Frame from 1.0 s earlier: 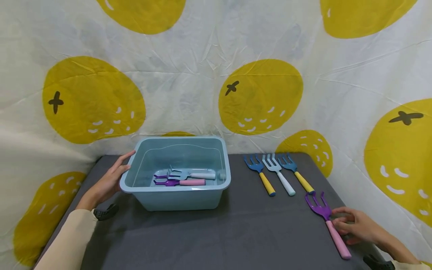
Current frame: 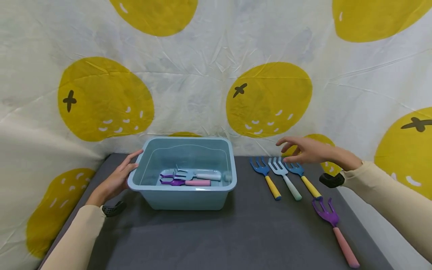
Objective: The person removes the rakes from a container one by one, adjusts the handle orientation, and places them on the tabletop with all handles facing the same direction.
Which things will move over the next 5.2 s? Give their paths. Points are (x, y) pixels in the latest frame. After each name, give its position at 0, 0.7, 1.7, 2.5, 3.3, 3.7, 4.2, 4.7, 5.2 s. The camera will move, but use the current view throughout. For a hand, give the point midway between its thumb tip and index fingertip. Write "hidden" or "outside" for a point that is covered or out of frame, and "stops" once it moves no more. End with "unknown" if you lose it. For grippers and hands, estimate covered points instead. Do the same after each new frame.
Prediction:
light blue rake with pale handle: (197, 175) (197, 175) (197, 175) (195, 175) (191, 163) (197, 149) (213, 143) (230, 145) (265, 154)
right hand: (285, 154) (222, 142) (199, 174) (205, 176) (198, 165) (204, 151) (220, 146) (239, 150) (271, 158)

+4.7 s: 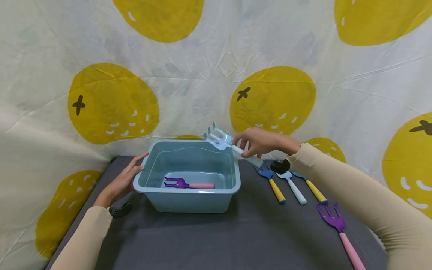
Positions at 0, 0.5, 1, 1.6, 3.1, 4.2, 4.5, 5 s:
light blue rake with pale handle: (233, 148) (268, 156) (291, 170) (307, 196) (321, 230) stops
right hand: (242, 153) (275, 161) (299, 177) (315, 201) (328, 237) (322, 209) (307, 189) (266, 161)

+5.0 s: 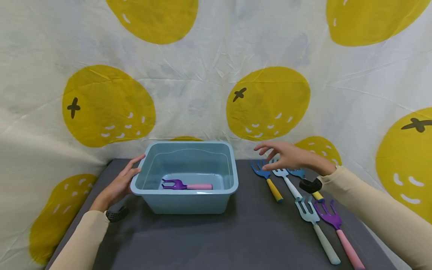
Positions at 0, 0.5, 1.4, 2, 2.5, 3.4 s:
right hand: (262, 160) (225, 153) (183, 173) (189, 187) (193, 189) unknown

